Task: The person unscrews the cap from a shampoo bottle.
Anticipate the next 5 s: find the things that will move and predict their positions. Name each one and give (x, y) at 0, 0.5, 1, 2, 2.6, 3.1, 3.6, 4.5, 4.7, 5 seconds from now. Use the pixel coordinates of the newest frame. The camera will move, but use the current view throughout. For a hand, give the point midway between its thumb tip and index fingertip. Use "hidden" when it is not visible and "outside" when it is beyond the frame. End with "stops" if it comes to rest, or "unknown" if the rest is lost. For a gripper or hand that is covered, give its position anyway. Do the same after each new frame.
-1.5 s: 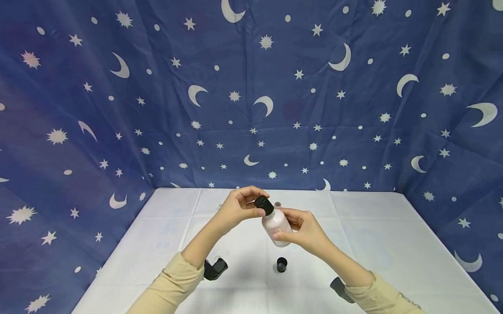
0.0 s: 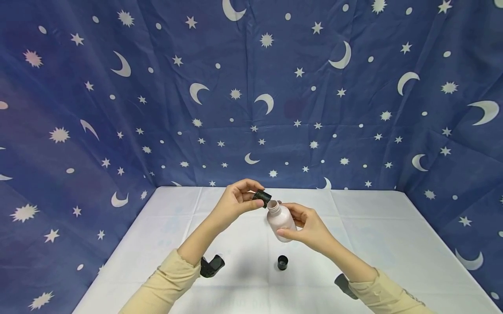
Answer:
pale pink shampoo bottle: (281, 222) (288, 221) (301, 225) (316, 219) (325, 212) (332, 211) (334, 213) stops
black bottle cap: (263, 199) (262, 200) (263, 202) (269, 214) (276, 221) (283, 228) (305, 239) (336, 253) (339, 253) (341, 254)
left hand: (263, 196) (264, 202) (263, 203) (271, 217) (279, 223) (285, 230) (307, 242) (338, 255) stops
right hand: (275, 219) (282, 219) (296, 224) (314, 215) (324, 208) (330, 207) (332, 209) (333, 212) stops

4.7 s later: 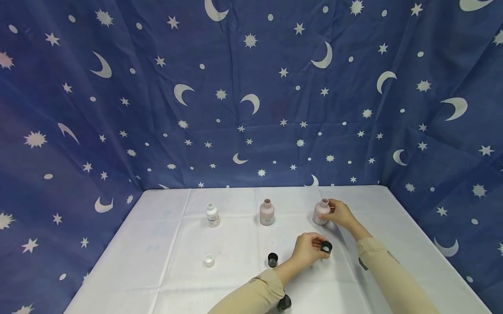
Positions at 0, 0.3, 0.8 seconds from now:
black bottle cap: (326, 248) (328, 249) (335, 254)

